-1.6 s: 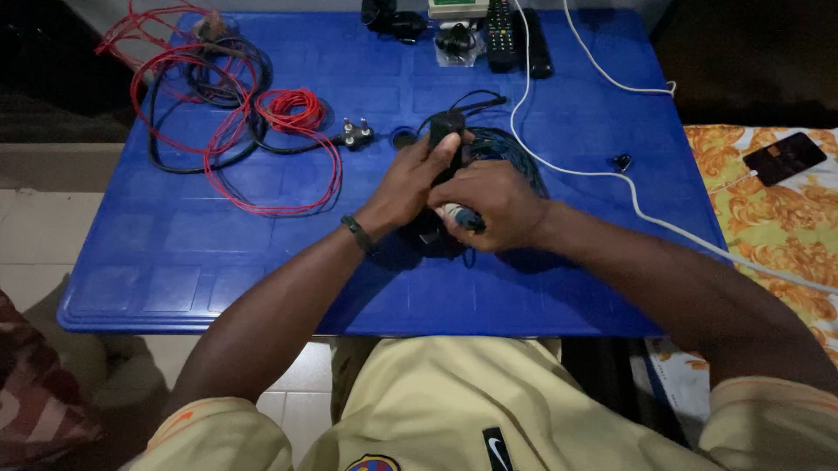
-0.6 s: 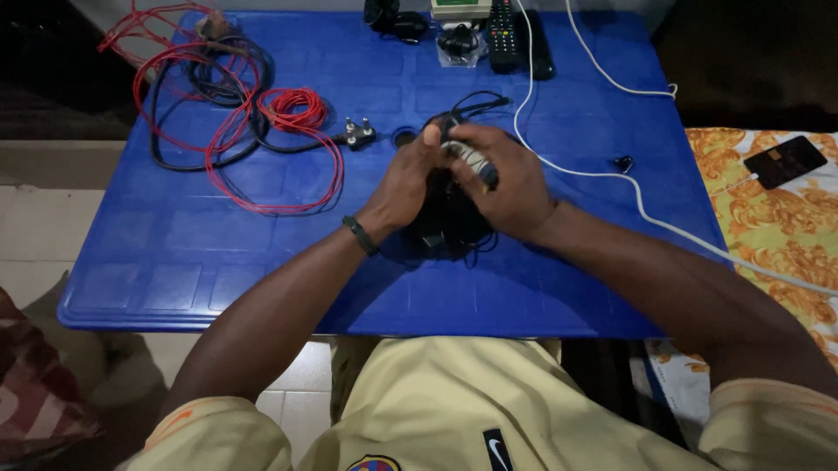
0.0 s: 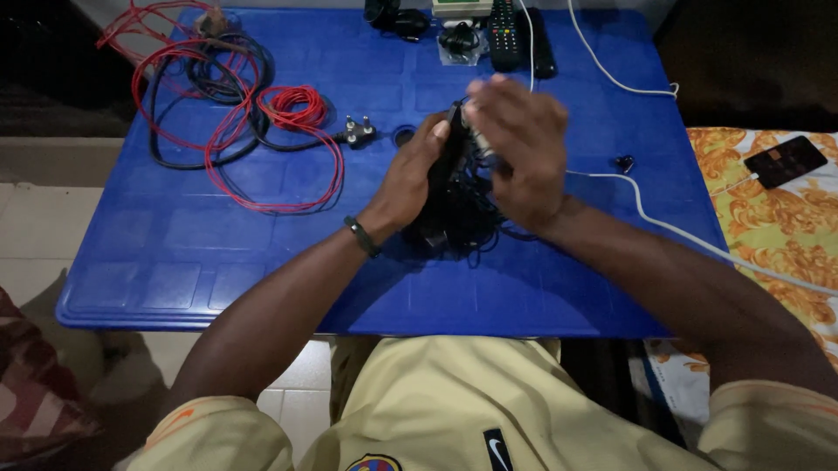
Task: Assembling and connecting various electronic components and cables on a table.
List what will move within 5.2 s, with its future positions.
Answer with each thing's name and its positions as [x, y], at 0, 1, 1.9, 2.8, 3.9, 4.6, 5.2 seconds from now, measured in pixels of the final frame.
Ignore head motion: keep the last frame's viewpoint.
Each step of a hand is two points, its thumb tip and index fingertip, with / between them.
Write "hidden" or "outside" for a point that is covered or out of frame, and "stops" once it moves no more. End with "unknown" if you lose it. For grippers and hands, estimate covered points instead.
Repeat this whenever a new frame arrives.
black LG remote control: [446, 153] [440, 146] [437, 135] [430, 152] [430, 157] [430, 158] [432, 150]
small patterned cleaning cloth: [479, 139] [472, 151] [440, 141] [446, 125] [440, 132] [439, 147] [436, 144]
left hand: [440, 128]/[465, 117] [423, 114]/[462, 131] [421, 116]/[464, 117] [401, 111]/[460, 133] [402, 118]/[455, 126] [411, 116]/[455, 120] [407, 112]/[450, 104]
right hand: [490, 136]/[472, 110] [462, 145]/[468, 122] [447, 193]/[430, 186] [439, 189]/[427, 164] [429, 191]/[429, 129] [434, 191]/[431, 136] [441, 195]/[431, 142]

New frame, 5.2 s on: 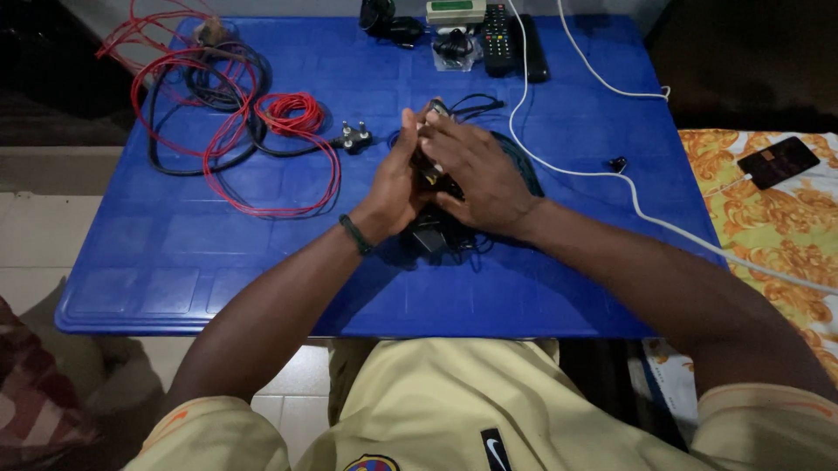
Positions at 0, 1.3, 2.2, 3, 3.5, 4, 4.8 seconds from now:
small patterned cleaning cloth: [431, 148] [431, 158] [461, 136] [442, 143] [417, 164] [422, 161] [424, 159]
left hand: [402, 117]/[445, 108] [385, 111]/[453, 103] [442, 168]/[446, 116] [445, 154]/[449, 124] [413, 120]/[423, 90] [398, 111]/[441, 104] [395, 108]/[446, 111]
right hand: [436, 198]/[425, 146] [444, 188]/[429, 171] [467, 142]/[460, 112] [459, 156]/[445, 129] [440, 192]/[417, 174] [447, 182]/[425, 160] [443, 185]/[422, 160]

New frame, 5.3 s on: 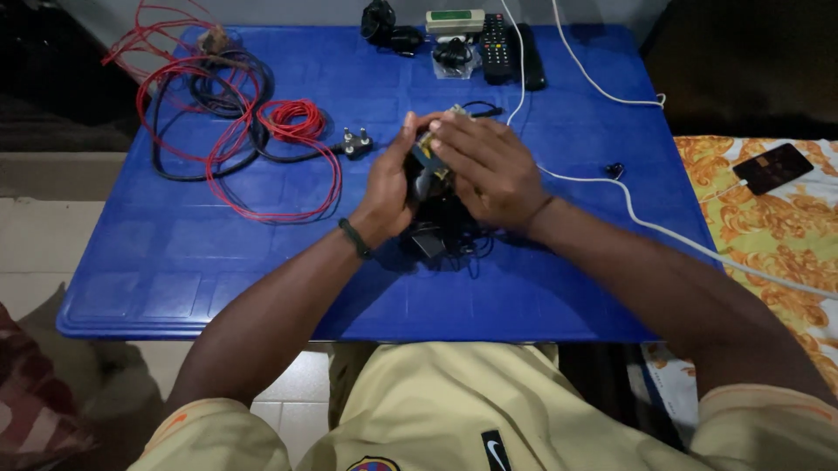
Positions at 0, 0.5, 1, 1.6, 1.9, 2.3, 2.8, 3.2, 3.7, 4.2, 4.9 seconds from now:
black LG remote control: [423, 167] [430, 147] [419, 149] [421, 154] [428, 172] [437, 162] [449, 164] [441, 166] [436, 158] stops
small patterned cleaning cloth: [435, 148] [414, 198] [422, 180] [430, 177] [447, 173] [463, 138] [468, 121] [446, 132] [440, 147] [438, 156] [442, 145]
left hand: [406, 118]/[448, 117] [404, 118]/[438, 116] [416, 131]/[425, 120] [421, 128]/[415, 124] [429, 140]/[440, 134] [425, 130]/[454, 144] [437, 141]/[464, 177] [419, 126]/[460, 166] [413, 124]/[454, 155] [419, 121]/[450, 153] [417, 123]/[451, 161]
right hand: [456, 165]/[436, 141] [437, 218]/[413, 201] [448, 202]/[423, 181] [454, 183]/[428, 170] [465, 166]/[446, 152] [474, 144]/[467, 116] [472, 137]/[472, 100] [462, 150]/[450, 123] [446, 176]/[429, 154] [441, 173]/[431, 150] [461, 155]/[440, 134]

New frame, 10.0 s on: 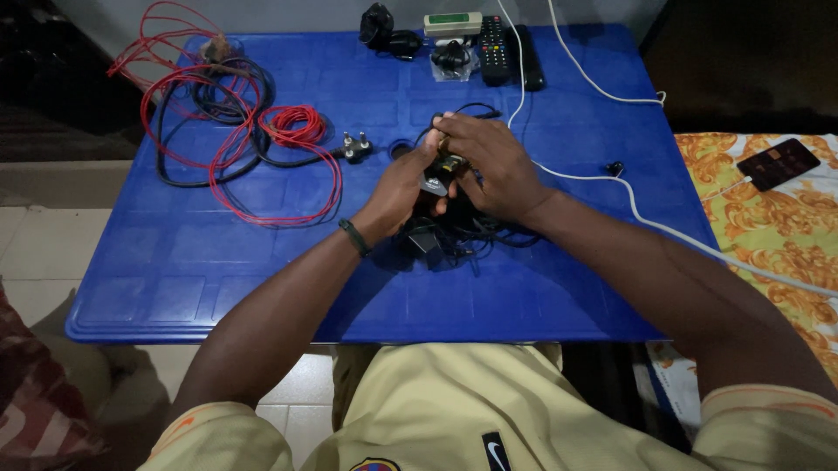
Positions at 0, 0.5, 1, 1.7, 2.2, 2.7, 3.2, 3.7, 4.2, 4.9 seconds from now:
left hand: [429, 133]/[460, 161] [432, 134]/[460, 162] [437, 137]/[460, 161] [442, 140]/[458, 163] stops

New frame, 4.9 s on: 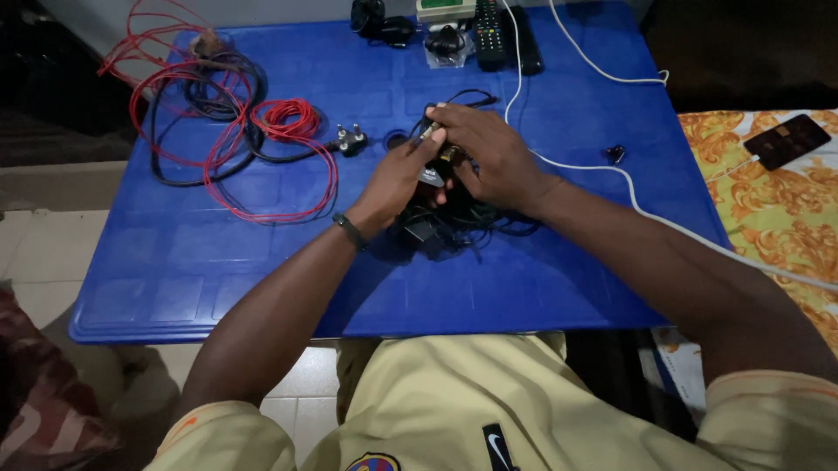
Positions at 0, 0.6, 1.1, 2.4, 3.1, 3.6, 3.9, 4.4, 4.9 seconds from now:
black LG remote control: [436, 161] [436, 162] [437, 163] [427, 150] [429, 145] [429, 148] [430, 146] [432, 141] [429, 139]
small patterned cleaning cloth: [445, 147] [446, 147] [448, 149] [442, 140] [435, 156] [433, 155] [451, 126] [432, 163] [431, 156]
left hand: [438, 131]/[454, 158] [438, 131]/[452, 154] [440, 134]/[454, 158] [394, 117]/[442, 154] [393, 115]/[444, 138] [396, 116]/[448, 150] [393, 114]/[446, 149] [393, 115]/[442, 143] [390, 113]/[439, 149]
right hand: [462, 156]/[433, 122] [459, 154]/[432, 121] [465, 156]/[436, 126] [452, 144]/[438, 133] [449, 164]/[427, 153] [434, 181]/[426, 155] [455, 135]/[436, 126] [436, 181]/[421, 163] [449, 176]/[421, 156]

